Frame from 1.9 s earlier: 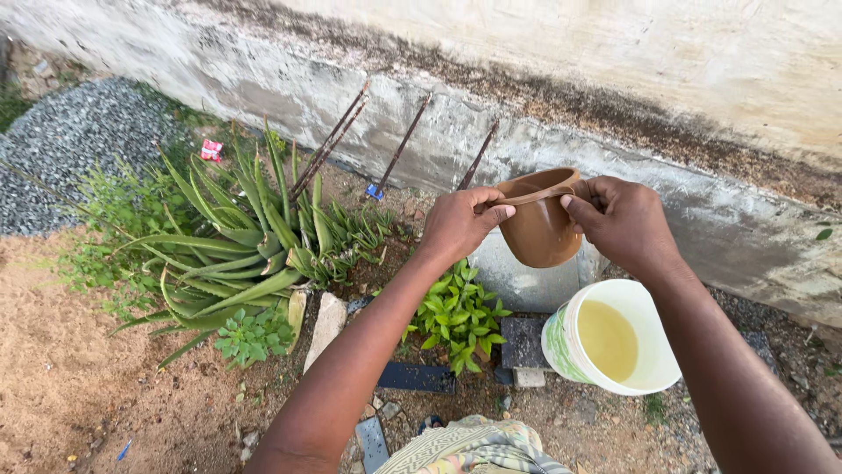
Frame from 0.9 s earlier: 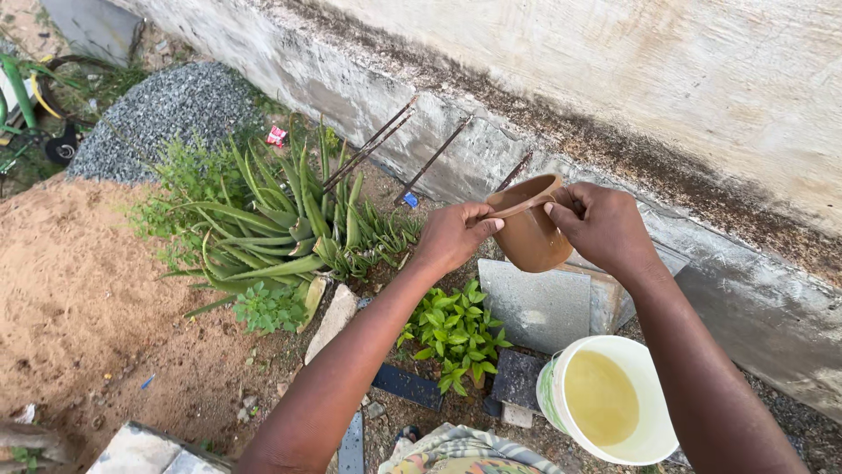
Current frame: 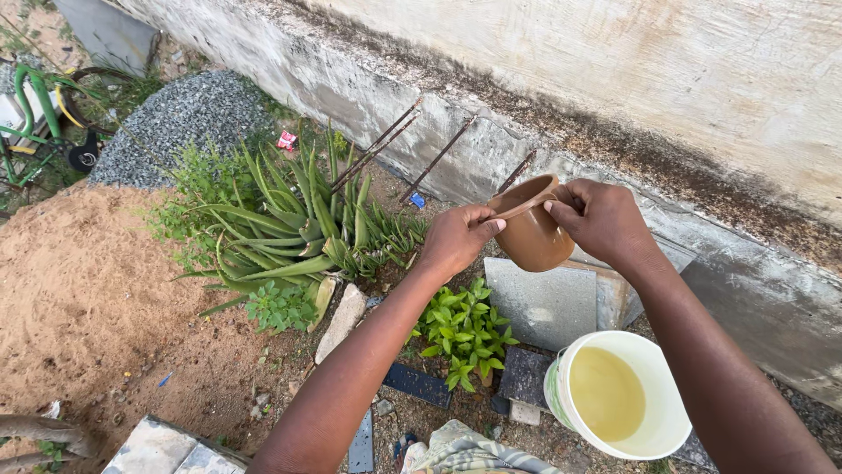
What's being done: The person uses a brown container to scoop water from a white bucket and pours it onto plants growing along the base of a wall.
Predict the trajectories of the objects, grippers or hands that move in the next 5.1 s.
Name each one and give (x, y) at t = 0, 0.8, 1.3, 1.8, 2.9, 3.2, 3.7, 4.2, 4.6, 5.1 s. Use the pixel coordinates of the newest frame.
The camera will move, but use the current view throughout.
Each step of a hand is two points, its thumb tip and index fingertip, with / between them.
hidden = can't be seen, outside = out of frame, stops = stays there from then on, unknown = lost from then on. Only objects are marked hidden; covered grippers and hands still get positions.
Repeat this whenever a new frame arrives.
right hand: (551, 208)/(561, 204) (543, 203)/(555, 198) (543, 203)/(556, 199) (539, 201)/(551, 196) (538, 197)/(550, 194) (539, 198)/(550, 194) (548, 204)/(558, 203) (553, 212)/(563, 205) stops

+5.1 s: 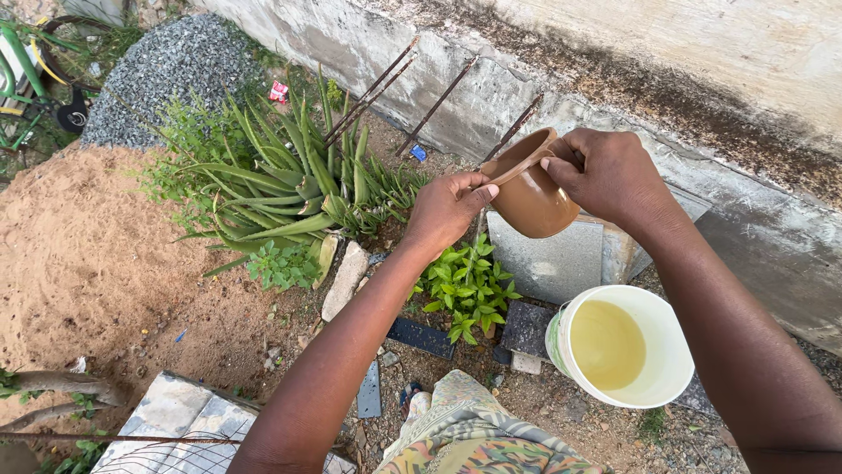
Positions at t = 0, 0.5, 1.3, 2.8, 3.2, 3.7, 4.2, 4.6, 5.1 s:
brown plastic mug: (530, 184) (533, 186) (536, 190) (493, 202) (485, 203) (482, 200) (479, 195) (476, 191) (474, 186)
left hand: (496, 191)/(491, 186) (498, 191)/(492, 185) (500, 194)/(497, 187) (462, 195)/(466, 188) (456, 193)/(461, 187) (452, 190)/(458, 185) (450, 187)/(455, 183) (446, 182)/(452, 179) (443, 178)/(449, 173)
right hand: (550, 166)/(559, 156) (550, 167)/(560, 160) (551, 169)/(565, 164) (507, 181)/(518, 180) (499, 182)/(514, 186) (492, 181)/(507, 183) (489, 176)/(506, 181) (486, 172)/(504, 171) (484, 164)/(500, 163)

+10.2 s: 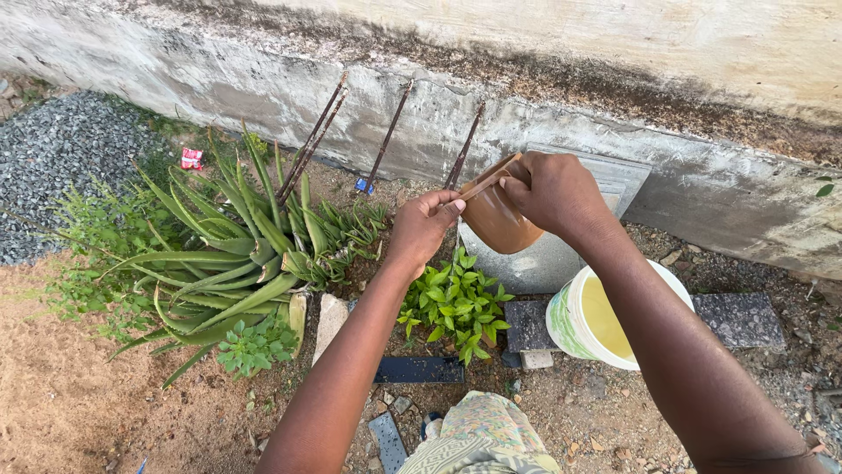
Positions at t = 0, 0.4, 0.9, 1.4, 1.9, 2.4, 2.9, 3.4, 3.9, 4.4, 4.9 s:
brown plastic mug: (500, 207) (498, 207) (495, 207) (493, 210) (493, 211) (498, 213) (501, 207) (506, 196) (490, 203) (588, 273) (633, 332)
left hand: (462, 205)/(463, 200) (461, 204)/(463, 199) (455, 207)/(457, 201) (454, 208)/(457, 202) (454, 210)/(456, 203) (456, 212)/(459, 204) (460, 205)/(463, 197) (463, 194)/(465, 187) (463, 208)/(456, 193) (573, 296)/(568, 275) (617, 363)/(614, 337)
right hand: (506, 181)/(517, 180) (506, 182)/(517, 185) (502, 183)/(506, 180) (499, 186)/(502, 185) (497, 186)/(503, 185) (500, 185)/(502, 185) (504, 175)/(510, 176) (506, 164)/(518, 165) (516, 201)/(522, 195) (607, 300)/(623, 306) (645, 355)/(658, 363)

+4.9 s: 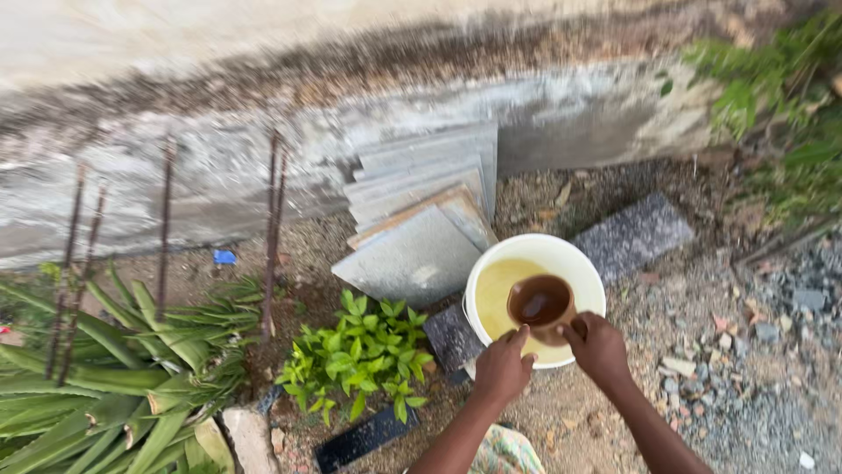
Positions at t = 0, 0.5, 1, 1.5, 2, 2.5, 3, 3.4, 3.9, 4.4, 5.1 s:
brown plastic mug: (542, 305) (533, 316) (497, 305) (537, 293) (472, 305) (379, 362) (302, 380) (269, 384) (260, 374) (245, 372) (225, 358)
left hand: (535, 357)/(523, 326) (494, 362)/(471, 328) (493, 358)/(471, 325) (525, 360)/(493, 318) (481, 367)/(449, 324) (363, 415)/(337, 367) (272, 414)/(262, 370) (235, 418)/(226, 375) (223, 403)/(216, 365) (204, 405)/(198, 369) (181, 395)/(184, 361)
right hand: (562, 328)/(578, 330) (537, 326)/(548, 319) (507, 314)/(516, 312) (560, 322)/(569, 316) (528, 337)/(539, 320) (439, 362)/(459, 348) (343, 371)/(376, 356) (300, 370)/(328, 345) (289, 355)/(321, 337) (282, 348)/(316, 330) (253, 334)/(291, 312)

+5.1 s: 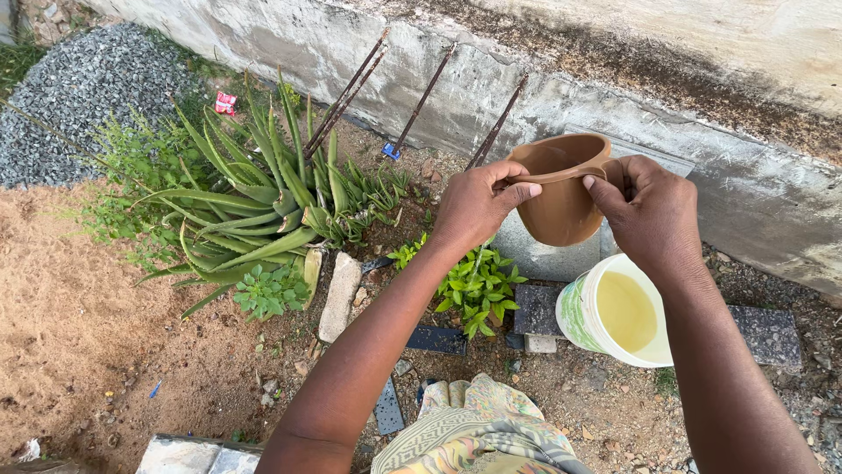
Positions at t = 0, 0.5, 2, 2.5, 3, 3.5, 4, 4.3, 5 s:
right hand: (592, 182)/(605, 185) (590, 178)/(603, 178) (588, 172)/(600, 174) (584, 170)/(597, 170) (580, 170)/(593, 171) (588, 169)/(600, 172) (598, 174)/(611, 176) (599, 180)/(611, 186) (582, 180)/(594, 181)

